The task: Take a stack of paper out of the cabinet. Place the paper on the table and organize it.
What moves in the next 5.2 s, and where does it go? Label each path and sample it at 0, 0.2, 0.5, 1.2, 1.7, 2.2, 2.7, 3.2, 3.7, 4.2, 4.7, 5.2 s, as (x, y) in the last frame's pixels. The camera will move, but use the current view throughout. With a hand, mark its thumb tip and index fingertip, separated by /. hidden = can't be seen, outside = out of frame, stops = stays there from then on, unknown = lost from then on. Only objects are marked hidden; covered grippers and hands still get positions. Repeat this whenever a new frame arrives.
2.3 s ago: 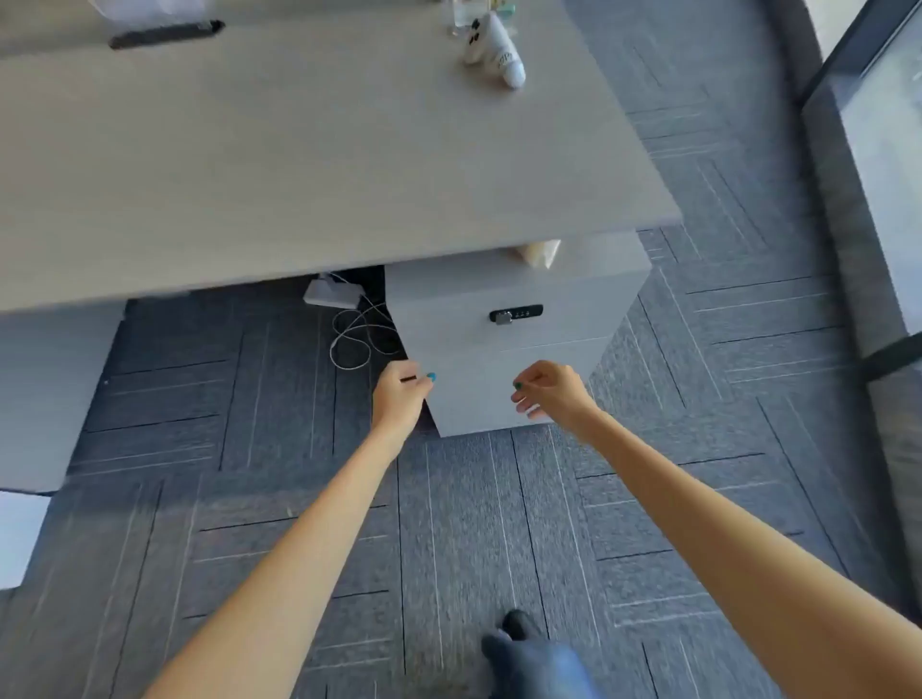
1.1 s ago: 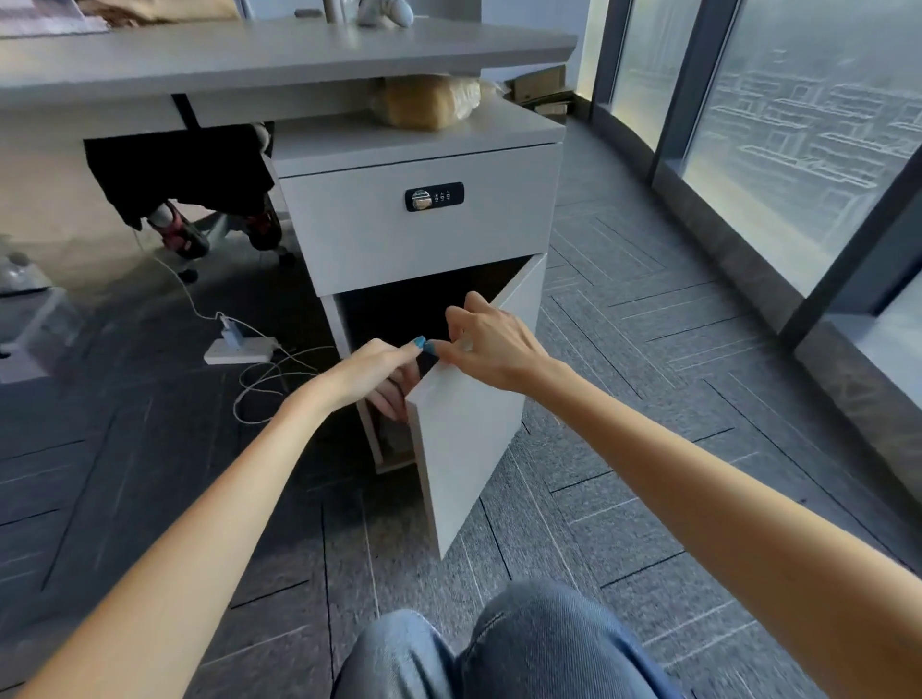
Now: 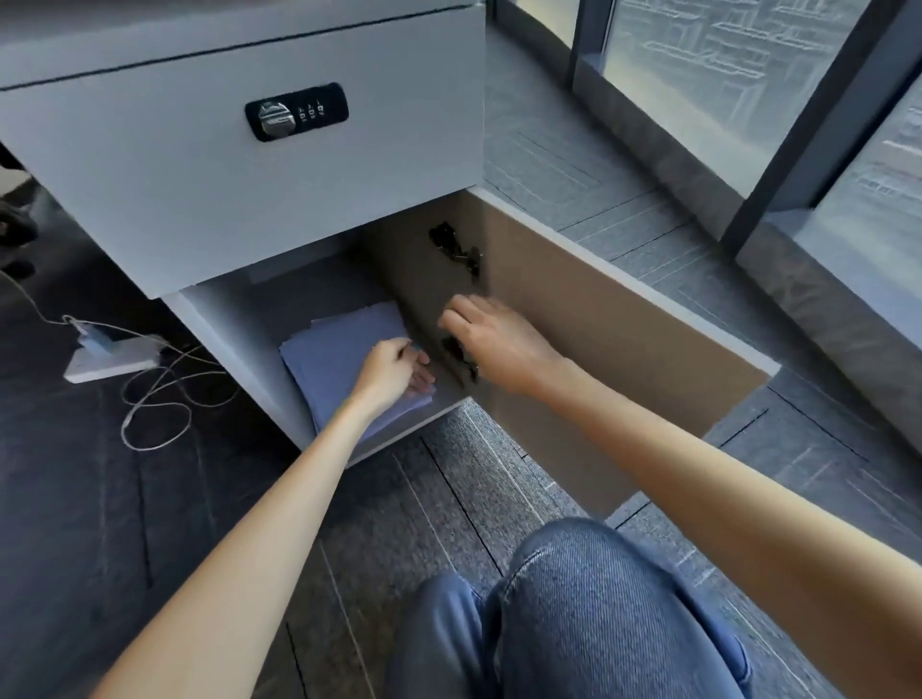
stack of white paper: (346, 366) (346, 366) (346, 366) (356, 358) (354, 356) (372, 358) (376, 368) (392, 358) hidden hidden hidden hidden
left hand: (407, 349)/(421, 367) (380, 358)/(392, 371) (367, 368)/(368, 384) (369, 409)/(368, 392) (348, 405)/(342, 383) (349, 390)/(342, 396) (355, 402)/(342, 410) (343, 430)/(337, 422) (109, 312)/(187, 319) unknown
right hand: (487, 349)/(456, 326) (449, 370)/(427, 349) (438, 377)/(428, 367) (414, 375)/(417, 372) (407, 376)/(405, 365) (439, 383)/(439, 358) (451, 381)/(443, 345) (517, 393)/(493, 367) unknown

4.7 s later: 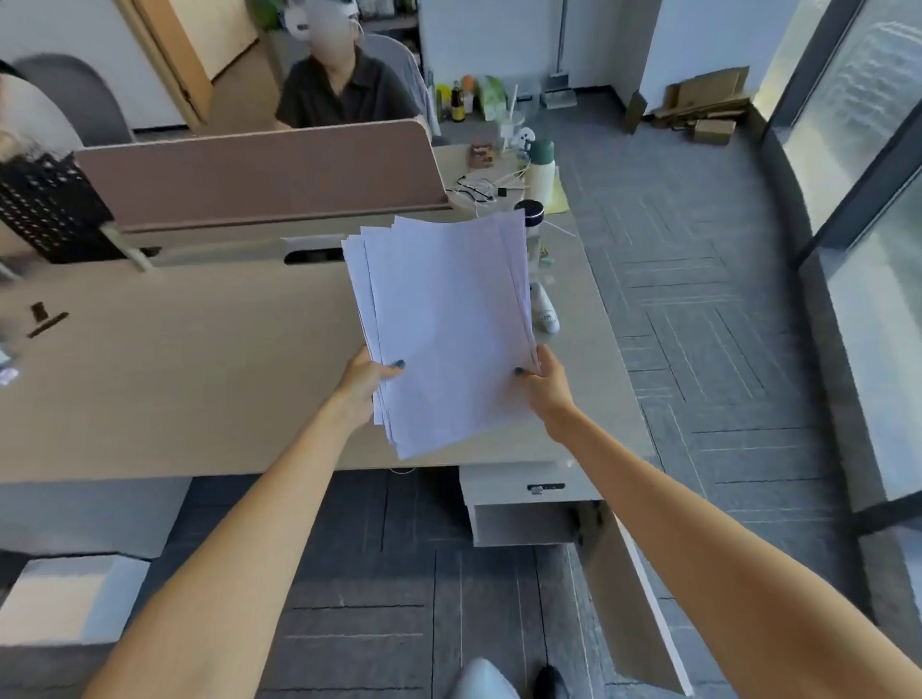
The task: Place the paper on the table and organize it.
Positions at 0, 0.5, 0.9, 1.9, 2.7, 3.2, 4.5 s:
stack of white paper: (447, 331) (400, 274) (400, 274) (404, 274) (399, 264) (401, 269) (395, 322)
left hand: (406, 368)/(402, 342) (354, 300)/(356, 278) (354, 278)/(357, 261) (359, 241)/(370, 224) (358, 222)/(341, 205) (360, 235)/(356, 229) (373, 272)/(372, 276)
right hand: (524, 382)/(523, 373) (441, 294)/(441, 285) (430, 287)/(427, 276) (432, 272)/(422, 250) (420, 241)/(428, 229) (418, 242)/(425, 234) (404, 281)/(412, 287)

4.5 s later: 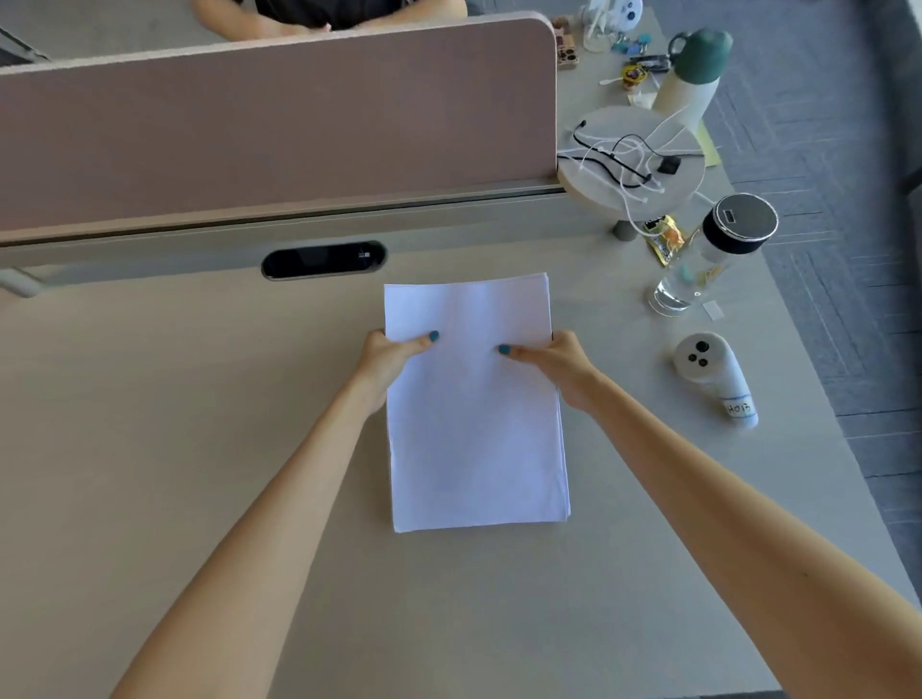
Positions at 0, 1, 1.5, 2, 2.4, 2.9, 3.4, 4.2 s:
left hand: (440, 335)/(433, 333) (402, 407)/(390, 386) (433, 457)/(392, 419) (431, 519)/(413, 449) (429, 519)/(412, 454) (438, 473)/(413, 428) (448, 411)/(442, 375) (449, 411)/(441, 382)
right hand: (499, 355)/(507, 354) (546, 423)/(555, 390) (533, 489)/(558, 417) (555, 519)/(553, 449) (556, 510)/(555, 455) (512, 488)/(537, 414) (488, 415)/(490, 373) (489, 418)/(491, 378)

